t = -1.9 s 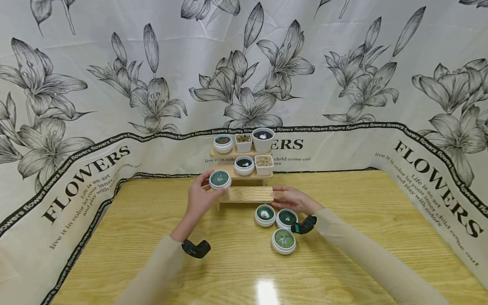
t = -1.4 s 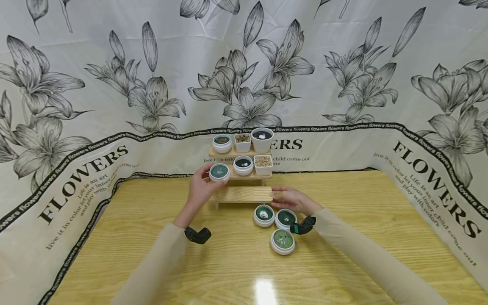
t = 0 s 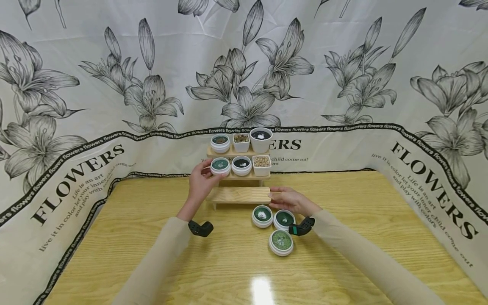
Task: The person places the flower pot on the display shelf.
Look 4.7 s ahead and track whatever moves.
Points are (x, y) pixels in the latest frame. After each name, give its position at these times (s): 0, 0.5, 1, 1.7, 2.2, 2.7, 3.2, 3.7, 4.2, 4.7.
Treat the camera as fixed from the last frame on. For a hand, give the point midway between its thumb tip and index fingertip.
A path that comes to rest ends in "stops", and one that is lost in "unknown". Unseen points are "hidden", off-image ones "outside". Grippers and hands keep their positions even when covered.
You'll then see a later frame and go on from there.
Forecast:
left hand: (227, 167) (226, 166) (223, 169) (231, 185) (243, 197) (255, 209) (263, 214) (266, 214) (270, 214) (271, 215)

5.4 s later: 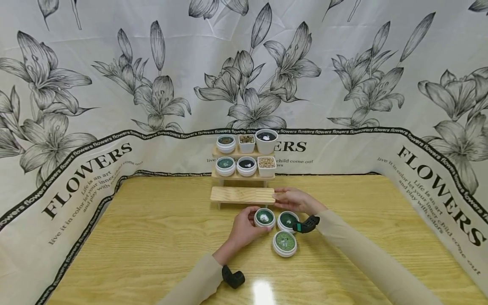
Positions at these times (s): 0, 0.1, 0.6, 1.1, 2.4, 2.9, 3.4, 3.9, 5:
round white pot with dark green top: (265, 219) (264, 219) (263, 220) (263, 213) (262, 193) (261, 193) (262, 191) stops
left hand: (273, 218) (273, 218) (271, 218) (271, 212) (269, 192) (267, 192) (268, 190) (270, 190) (268, 200)

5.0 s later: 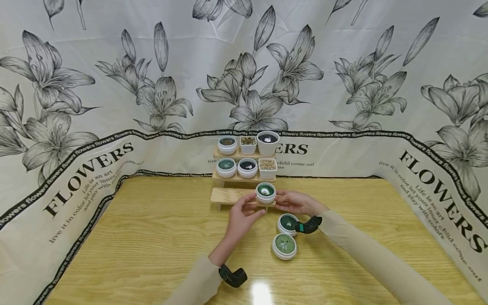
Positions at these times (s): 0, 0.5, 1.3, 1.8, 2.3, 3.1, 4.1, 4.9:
round white pot with light green top: (284, 247) (284, 247) (284, 246) (285, 246) (284, 246) (284, 245) (281, 243) (276, 240)
left hand: (268, 202) (280, 221) (293, 241) (292, 242) (293, 243) (293, 244) (289, 243) (284, 240)

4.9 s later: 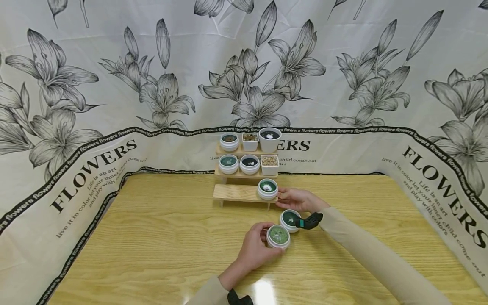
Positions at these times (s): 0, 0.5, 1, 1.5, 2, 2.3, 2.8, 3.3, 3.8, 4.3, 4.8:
round white pot with light green top: (278, 236) (273, 231) (261, 219) (253, 211) (247, 197) (246, 192) (247, 191) (247, 189) stops
left hand: (287, 236) (281, 230) (269, 219) (261, 210) (255, 196) (255, 192) (255, 191) (254, 190) stops

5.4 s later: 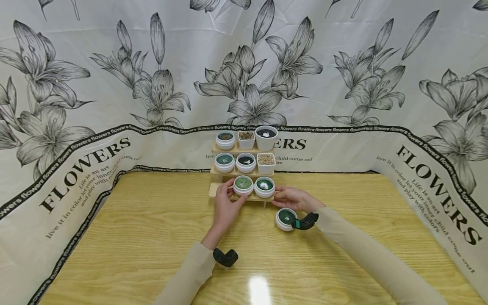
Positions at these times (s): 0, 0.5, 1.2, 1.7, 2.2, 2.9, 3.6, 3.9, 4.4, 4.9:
left hand: (248, 186) (247, 191) (259, 207) (274, 215) (282, 218) (290, 218) (293, 217) stops

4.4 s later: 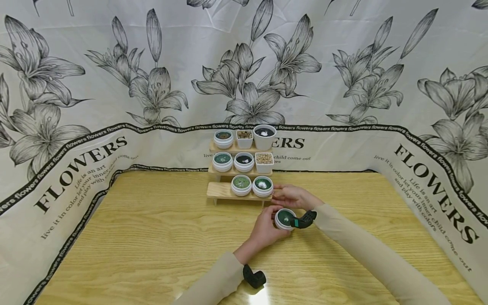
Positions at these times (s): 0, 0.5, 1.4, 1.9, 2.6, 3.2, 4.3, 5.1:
round white pot with dark green top: (285, 219) (283, 221) (273, 222) (261, 220) (247, 215) (240, 214) (225, 206) (216, 187)
left hand: (293, 219) (292, 220) (281, 222) (269, 220) (256, 215) (250, 214) (234, 205) (225, 187)

